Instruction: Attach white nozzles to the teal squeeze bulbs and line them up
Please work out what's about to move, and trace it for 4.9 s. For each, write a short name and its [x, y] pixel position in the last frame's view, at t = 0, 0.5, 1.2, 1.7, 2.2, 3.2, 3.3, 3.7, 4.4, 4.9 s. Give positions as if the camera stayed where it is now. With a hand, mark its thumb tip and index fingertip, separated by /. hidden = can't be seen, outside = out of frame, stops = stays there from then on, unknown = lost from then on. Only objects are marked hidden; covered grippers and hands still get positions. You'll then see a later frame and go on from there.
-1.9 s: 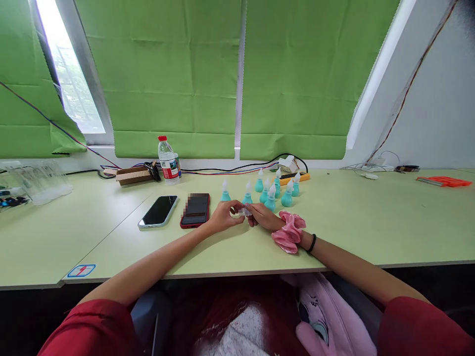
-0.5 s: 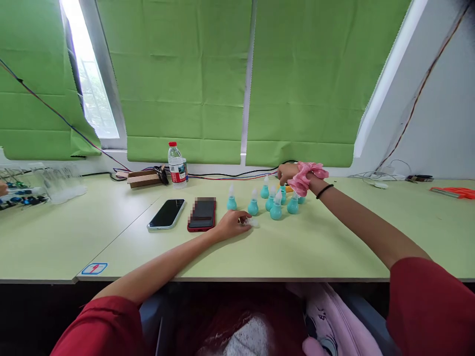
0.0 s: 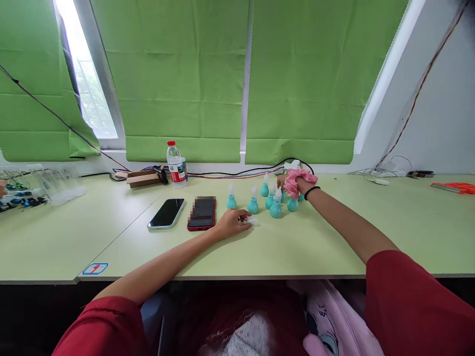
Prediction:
white nozzle: [251, 221] [243, 205] [241, 200] [246, 203] [250, 202] [255, 207] [254, 210] [253, 217] [253, 218] [254, 214]
teal squeeze bulb: hidden [276, 160] [246, 219] [244, 223] [245, 223] [240, 208] [241, 210] [242, 216] [243, 220] [242, 216]
left hand: [251, 225]/[252, 217] [243, 207]/[242, 200] [244, 203]/[243, 194] [247, 206]/[246, 200] [249, 210]/[247, 201] [244, 211]/[241, 213] [244, 215]/[242, 213] [245, 221]/[243, 220] [250, 223]/[250, 219] [251, 218]/[248, 218]

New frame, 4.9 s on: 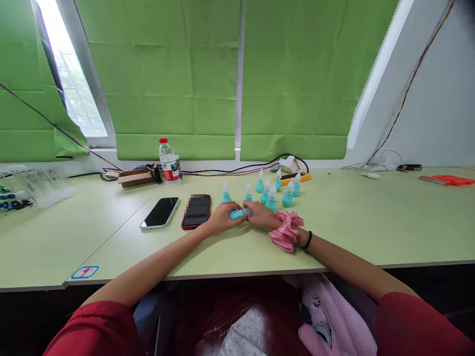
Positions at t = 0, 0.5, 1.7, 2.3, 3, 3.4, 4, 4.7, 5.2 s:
white nozzle: [248, 212] [247, 209] [249, 218] [250, 218] [251, 218] [248, 217] [247, 210] [241, 205] [241, 205]
teal squeeze bulb: [236, 214] [234, 212] [237, 219] [240, 222] [245, 222] [242, 218] [239, 214] [233, 210] [232, 209]
left hand: [245, 216]/[242, 216] [243, 213]/[243, 213] [242, 224]/[237, 223] [242, 226]/[240, 224] [243, 226]/[241, 222] [240, 224]/[239, 221] [242, 218]/[240, 212] [240, 210]/[235, 211] [241, 207]/[235, 206]
right hand: [247, 216]/[244, 214] [246, 215]/[243, 208] [253, 220]/[253, 224] unknown

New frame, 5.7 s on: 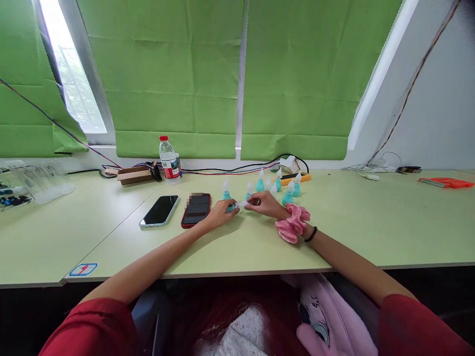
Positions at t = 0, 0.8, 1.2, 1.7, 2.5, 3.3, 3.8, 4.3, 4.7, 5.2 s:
white nozzle: [241, 205] [240, 210] [240, 208] [241, 209] [243, 197] [240, 195] [235, 191] stops
teal squeeze bulb: [231, 209] [229, 210] [229, 209] [231, 212] [238, 206] [242, 211] [235, 207] [233, 206] stops
left hand: [239, 209]/[238, 209] [241, 212]/[242, 211] [241, 211]/[242, 208] [240, 211]/[242, 207] [243, 208]/[242, 201] [244, 211]/[240, 205] [238, 206]/[232, 200] stops
right hand: [246, 207]/[246, 206] [246, 213]/[246, 216] [247, 211]/[246, 215] [246, 208]/[245, 212] [246, 195]/[246, 198] [244, 201]/[242, 201] [252, 194]/[249, 193] [271, 179]/[269, 179] [269, 182]/[267, 180] [264, 186]/[268, 178]

